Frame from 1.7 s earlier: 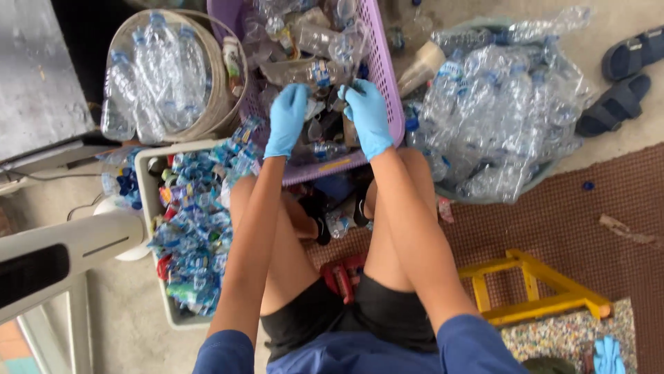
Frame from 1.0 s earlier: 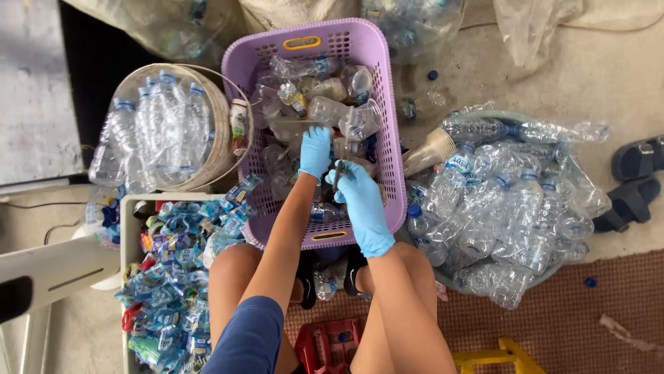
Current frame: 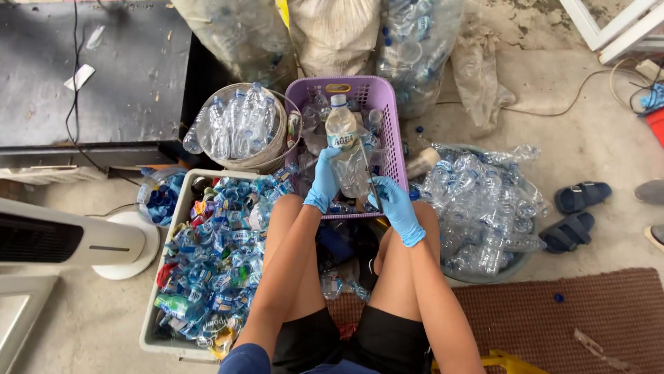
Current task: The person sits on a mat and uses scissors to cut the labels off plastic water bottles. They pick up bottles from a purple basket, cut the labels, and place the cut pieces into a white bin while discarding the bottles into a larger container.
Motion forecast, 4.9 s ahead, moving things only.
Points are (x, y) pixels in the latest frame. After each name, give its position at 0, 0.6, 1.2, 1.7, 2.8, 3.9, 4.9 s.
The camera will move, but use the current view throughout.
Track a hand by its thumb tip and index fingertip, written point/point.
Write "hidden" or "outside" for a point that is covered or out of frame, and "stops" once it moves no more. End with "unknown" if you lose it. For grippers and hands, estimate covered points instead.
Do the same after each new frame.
black-handled scissors: (370, 179) (357, 185) (356, 185) (356, 186) (356, 187) (359, 187) (360, 182)
yellowish clear Aqua bottle: (347, 149) (335, 149) (336, 156) (338, 158) (341, 161) stops
Aqua bottle label: (343, 139) (334, 140) (337, 146) (339, 148) (343, 152) (345, 154) (346, 159)
left hand: (338, 149)/(343, 142) (326, 132)/(322, 134) (324, 141)/(325, 133) (332, 155)/(331, 138) (331, 159)/(332, 144) (338, 152)/(337, 143) (339, 163)/(338, 147)
right hand: (364, 198)/(371, 179) (355, 199)/(358, 185) (351, 200)/(355, 185) (351, 201)/(354, 187) (351, 203)/(355, 189) (352, 200)/(357, 187) (358, 200)/(360, 187)

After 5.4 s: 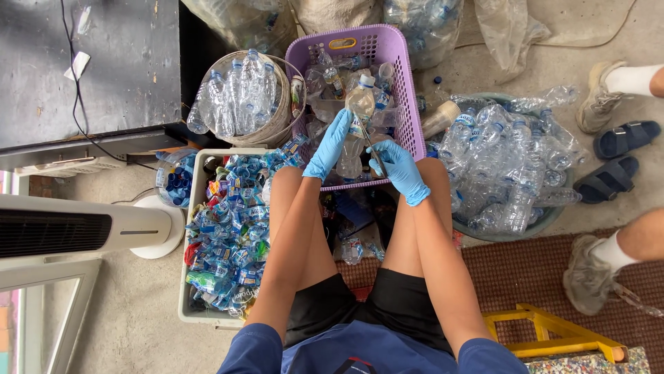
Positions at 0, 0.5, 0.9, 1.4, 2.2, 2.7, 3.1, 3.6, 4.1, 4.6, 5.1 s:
black-handled scissors: (370, 143) (370, 144) (317, 163) (206, 246) hidden hidden hidden hidden hidden hidden hidden
yellowish clear Aqua bottle: (356, 126) (353, 125) (257, 160) (184, 370) (217, 312) (211, 299) (221, 306) (207, 328) (222, 326) (212, 319) (201, 255)
Aqua bottle label: (357, 125) (353, 120) (269, 132) hidden hidden (211, 290) (224, 278) (237, 263) hidden hidden hidden
left hand: (347, 128)/(348, 110) (348, 123)/(346, 102) (220, 160)/(240, 152) (166, 364)/(183, 357) (202, 314)/(207, 305) (192, 299)/(186, 289) (199, 304)/(200, 297) (182, 332)/(188, 327) (201, 324)/(205, 320) (190, 324)/(191, 315) (191, 252)/(184, 257)
right hand: (366, 163)/(371, 150) (361, 162)/(364, 145) (320, 186)/(318, 169) (225, 249)/(220, 243) (205, 301)/(214, 289) (209, 279)/(211, 281) (217, 264)/(225, 264) (230, 258)/(238, 256) (214, 304)/(225, 286) (221, 286)/(212, 270) (217, 273)/(226, 247)

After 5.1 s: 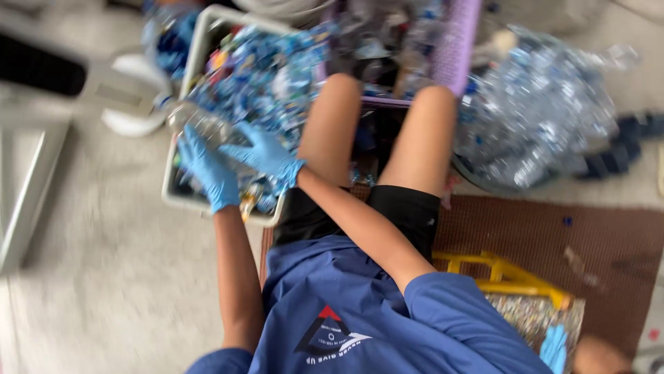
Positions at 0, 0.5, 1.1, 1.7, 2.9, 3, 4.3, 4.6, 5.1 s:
yellowish clear Aqua bottle: (202, 125) (507, 65) (512, 157) (523, 153) (511, 156) (513, 157) (505, 163) stops
left hand: (192, 117)/(179, 123) (267, 119)/(268, 105) (283, 137)/(285, 126) (261, 154)/(267, 144) (257, 159)/(261, 151) (255, 161)/(259, 152) (215, 202)/(218, 195) (197, 186)/(202, 182) (203, 174)/(207, 168)
right hand: (221, 148)/(231, 124) (501, 96)/(514, 92) (501, 147)/(502, 160) (519, 147)/(518, 166) (510, 160)/(507, 180) (511, 162)/(509, 182) (241, 171)/(245, 169) (242, 155)/(244, 154) (234, 161)/(234, 144)

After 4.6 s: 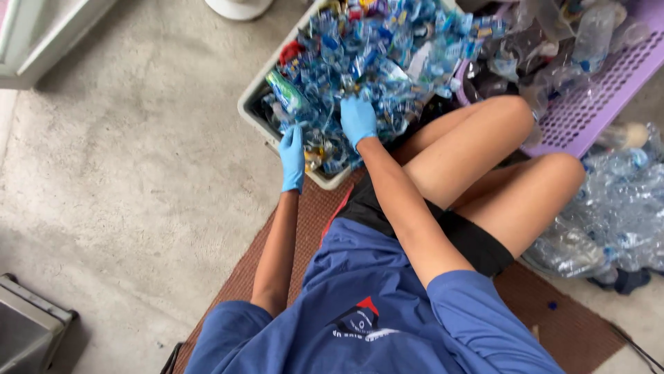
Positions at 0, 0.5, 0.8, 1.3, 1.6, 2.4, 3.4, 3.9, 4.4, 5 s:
black-handled scissors: hidden hidden (334, 103) (336, 88) (333, 95) (339, 88) outside outside outside outside
clear bottle with blue label: (593, 38) (593, 38) (593, 38) (593, 38) (593, 38) (593, 38) (593, 38) (593, 38) (585, 63) (644, 51)
left hand: (299, 127)/(304, 126) (312, 119)/(317, 114) (329, 113)/(324, 100) (325, 89)/(335, 88) (339, 95)/(345, 97) (344, 86)/(336, 87) (471, 11)/(446, 35) (599, 46)/(613, 42) (604, 34)/(618, 35) (647, 67)/(654, 39)
right hand: (347, 114)/(348, 114) (340, 118)/(348, 100) (337, 114)/(343, 107) (344, 105)/(340, 94) (347, 102)/(343, 102) (337, 99)/(334, 91) outside outside outside outside

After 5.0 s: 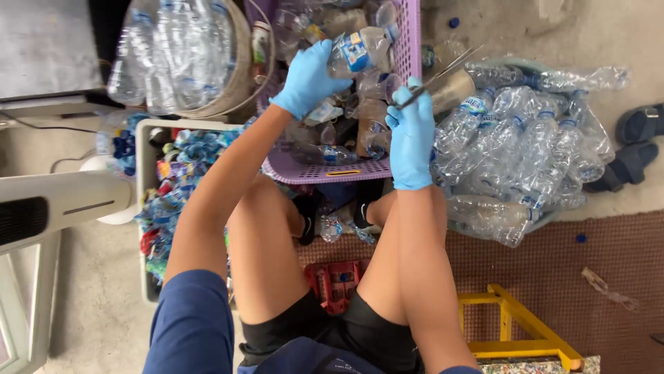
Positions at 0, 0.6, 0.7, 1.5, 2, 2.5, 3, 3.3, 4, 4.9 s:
black-handled scissors: (427, 85) (319, 125) (318, 125) (356, 136) (349, 142) (330, 183) (329, 182) (322, 193) (331, 189) (332, 186)
clear bottle with blue label: (358, 52) (282, 126) (283, 121) (316, 131) (313, 134) (288, 118) (292, 117) (302, 113) (315, 118) (318, 125)
left hand: (350, 78)/(332, 60) (248, 179)/(248, 160) (225, 184)/(231, 167) (205, 233)/(195, 228) (316, 146)/(315, 135) (268, 125)/(278, 111) (276, 131)/(282, 109) (279, 129)/(277, 107) (298, 137)/(297, 114) (299, 139)/(302, 116)
right hand: (402, 92)/(407, 78) (287, 144)/(295, 123) (289, 143)/(296, 120) (327, 153)/(331, 126) (321, 159)/(340, 126) (332, 206)/(325, 188) (333, 208)/(326, 191) (319, 215)/(315, 196) (324, 215)/(326, 193) (325, 211)/(329, 191)

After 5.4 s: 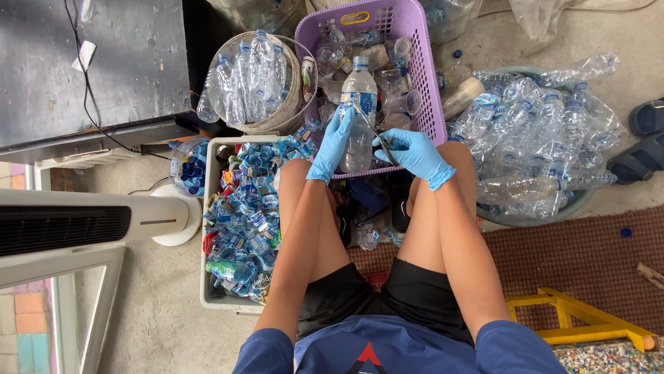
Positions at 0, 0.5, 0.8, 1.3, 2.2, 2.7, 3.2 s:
left hand: (354, 115)/(350, 100) (354, 115)/(347, 99) (354, 115)/(349, 99) (355, 116)/(349, 100) (373, 128)/(355, 104) (375, 132)/(355, 107) (361, 122)/(353, 101)

